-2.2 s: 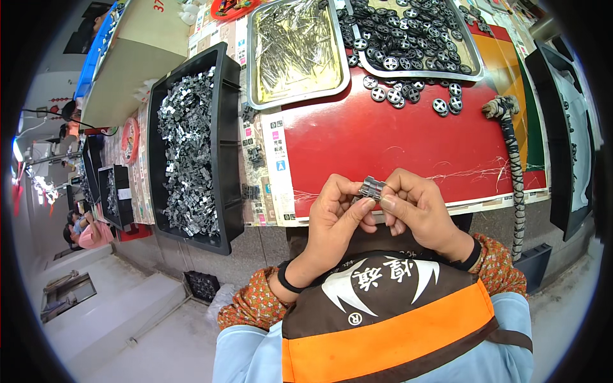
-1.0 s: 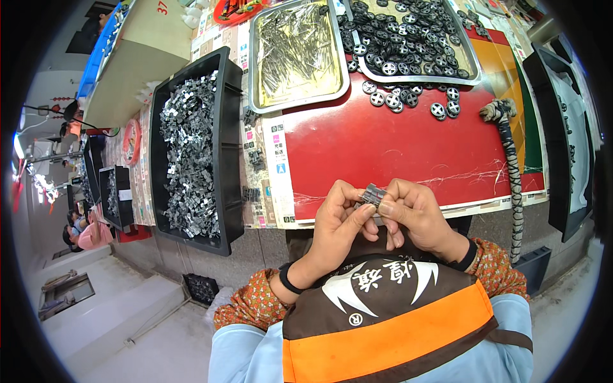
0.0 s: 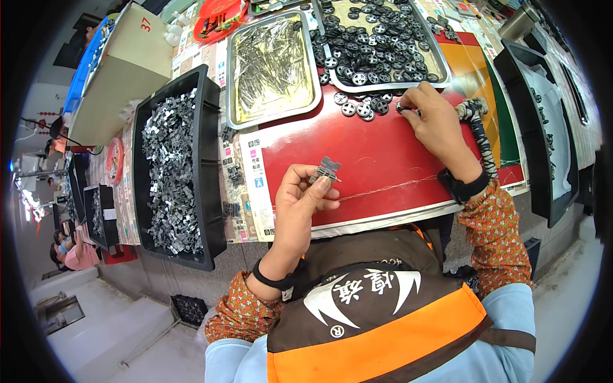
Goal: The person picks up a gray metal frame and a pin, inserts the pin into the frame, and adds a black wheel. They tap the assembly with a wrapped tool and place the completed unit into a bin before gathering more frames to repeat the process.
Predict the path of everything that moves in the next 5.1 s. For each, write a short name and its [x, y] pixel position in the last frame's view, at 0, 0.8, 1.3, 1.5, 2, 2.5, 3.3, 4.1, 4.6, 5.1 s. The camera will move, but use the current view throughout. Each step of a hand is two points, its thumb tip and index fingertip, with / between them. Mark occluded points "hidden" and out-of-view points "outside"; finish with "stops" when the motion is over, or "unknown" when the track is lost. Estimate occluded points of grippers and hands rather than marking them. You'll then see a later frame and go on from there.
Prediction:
gray metal frame: [327, 170] [337, 141] [339, 140] [336, 140] [338, 141] [340, 142] [343, 143] [348, 147] [354, 146] [355, 145]
black wheel with silver spokes: [401, 108] [349, 148] stops
black wheel with silver spokes: hidden [402, 106] [402, 106] [402, 106] [402, 106] [402, 106] [402, 106] [402, 106] [403, 105] [357, 134]
left hand: [324, 177]/[323, 171] [339, 149]/[332, 146] [341, 147]/[335, 146] [339, 147]/[331, 146] [340, 149]/[333, 147] [343, 149]/[335, 147] [343, 151]/[336, 148] [347, 153]/[340, 148] [353, 152]/[344, 147] [358, 147]/[349, 141]
right hand: [404, 114]/[404, 106] [382, 166]/[381, 161] [381, 184]/[383, 181] [381, 186]/[384, 183] [382, 187]/[385, 183] [380, 185]/[381, 180] [355, 154]/[361, 139] [370, 145]/[375, 138] [408, 109]/[404, 96] [371, 133]/[371, 124]

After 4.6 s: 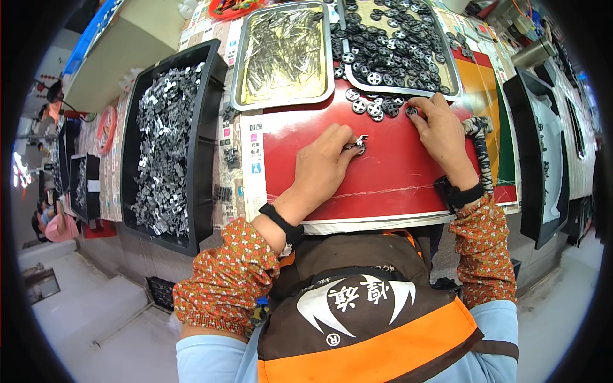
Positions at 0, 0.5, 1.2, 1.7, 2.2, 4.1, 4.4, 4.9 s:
cloth-wrapped hammer: [483, 158] [483, 158] [483, 158] [483, 158] [483, 158] [413, 133] [431, 150] [415, 143]
black wheel with silver spokes: [412, 111] [366, 132] [357, 138] [360, 136] [356, 138] [360, 143] stops
right hand: [415, 116]/[413, 103] [378, 133]/[380, 124] [375, 142]/[371, 133] [378, 134]/[375, 129] [376, 141]/[370, 135] [426, 152]/[421, 109] [436, 162]/[442, 118] [425, 155]/[430, 112]

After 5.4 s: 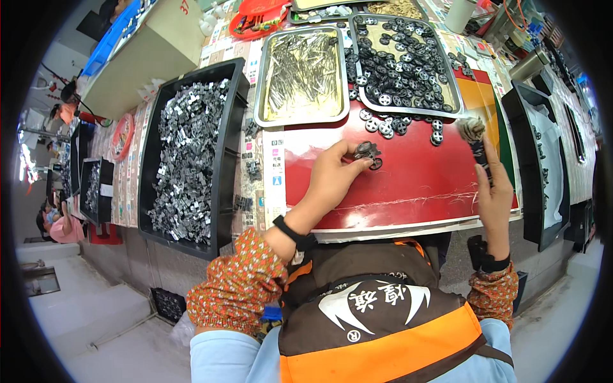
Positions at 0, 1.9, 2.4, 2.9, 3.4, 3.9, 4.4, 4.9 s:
gray metal frame: [254, 170] [254, 170] [255, 171] [260, 177] [278, 191] [294, 188] [327, 190] [338, 194]
cloth-wrapped hammer: [480, 155] [480, 171] stops
thin metal pin: hidden hidden hidden hidden hidden hidden [339, 196] [350, 203]
left hand: [369, 161]/[363, 158] [253, 185]/[250, 172] [257, 179]/[251, 166] [268, 182]/[259, 174] [281, 199]/[284, 187] [293, 195]/[300, 185] [320, 196]/[336, 197] [336, 203]/[344, 200]
right hand: [481, 165]/[488, 137] [560, 187]/[566, 184] [442, 141]/[443, 132] [369, 120]/[371, 119] [313, 106]/[316, 106] [321, 141]/[323, 135] [356, 201]/[356, 193] [365, 206]/[365, 202]

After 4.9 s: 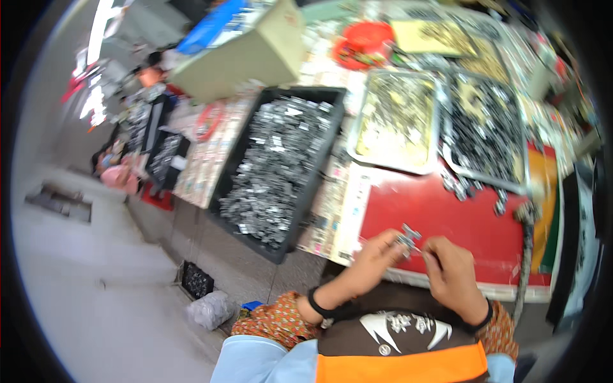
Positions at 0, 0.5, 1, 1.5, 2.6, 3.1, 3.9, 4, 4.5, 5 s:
gray metal frame: [408, 238] [422, 238] [429, 243] [430, 244] [429, 247] [427, 254] [426, 254] [428, 258] [429, 256] [432, 260]
thin metal pin: [417, 250] hidden hidden hidden [436, 259] [434, 266] stops
left hand: [404, 246]/[411, 245] [418, 248]/[412, 246] [424, 254]/[416, 251] [424, 255]/[419, 249] [428, 253]/[431, 248] [426, 262]/[428, 254] [421, 260]/[429, 257] [423, 261]/[428, 258] [423, 261]/[427, 261] [425, 268]/[430, 264]
right hand: [428, 255]/[429, 252] [436, 250]/[439, 251] [439, 251]/[442, 253] [443, 256]/[444, 260] [443, 259]/[438, 264] [441, 267]/[439, 269] [443, 269]/[444, 269] [442, 272]/[445, 269] [443, 267]/[442, 271] [442, 268]/[440, 274]

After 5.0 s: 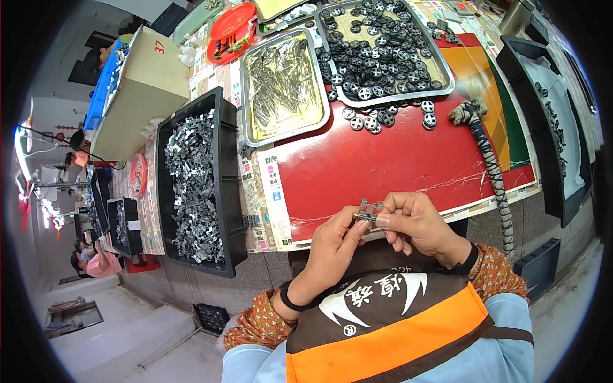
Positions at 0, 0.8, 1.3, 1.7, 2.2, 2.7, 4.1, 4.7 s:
gray metal frame: [368, 212] [350, 185] [338, 173] [349, 163] [354, 159] [358, 163] [364, 162] [365, 161]
black wheel with silver spokes: [429, 121] [426, 121] [375, 165] [361, 169] [361, 169] [361, 169] [365, 169] [366, 168]
thin metal pin: [373, 219] [357, 194] [343, 180] hidden hidden hidden hidden hidden
left hand: [364, 223]/[370, 216] [346, 195]/[346, 186] [338, 182]/[334, 175] [350, 172]/[344, 169] [355, 168]/[349, 165] [355, 172]/[350, 167] [366, 167]/[356, 165] [366, 166]/[356, 164]
right hand: [380, 217]/[383, 223] [436, 125]/[430, 114] [382, 159]/[380, 158] [376, 162]/[375, 151] [379, 173]/[379, 165] [377, 173]/[378, 165] [371, 158]/[367, 153] [374, 160]/[369, 157]

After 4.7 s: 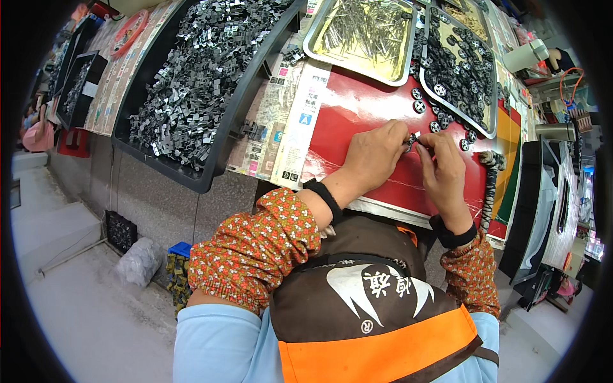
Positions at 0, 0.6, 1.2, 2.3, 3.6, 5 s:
gray metal frame: [410, 141] [409, 141] [409, 141] [399, 139] hidden [410, 163]
cloth-wrapped hammer: [490, 185] [490, 185] [490, 185] [483, 181] [442, 164] [509, 198]
black wheel with silver spokes: [407, 147] [406, 147] [407, 147] [400, 147] hidden [419, 177]
black wheel with silver spokes: [416, 136] [416, 137] [415, 139] [401, 140] hidden [400, 156]
left hand: [407, 146]/[401, 138] [406, 146]/[401, 139] [403, 147]/[401, 139] [393, 145]/[392, 139] [397, 148]/[395, 139] [403, 171]/[399, 166]
right hand: [423, 146]/[424, 140] [424, 146]/[425, 140] [418, 158]/[417, 145] [478, 195]/[499, 168] [437, 191]/[450, 152] [418, 185]/[410, 177]

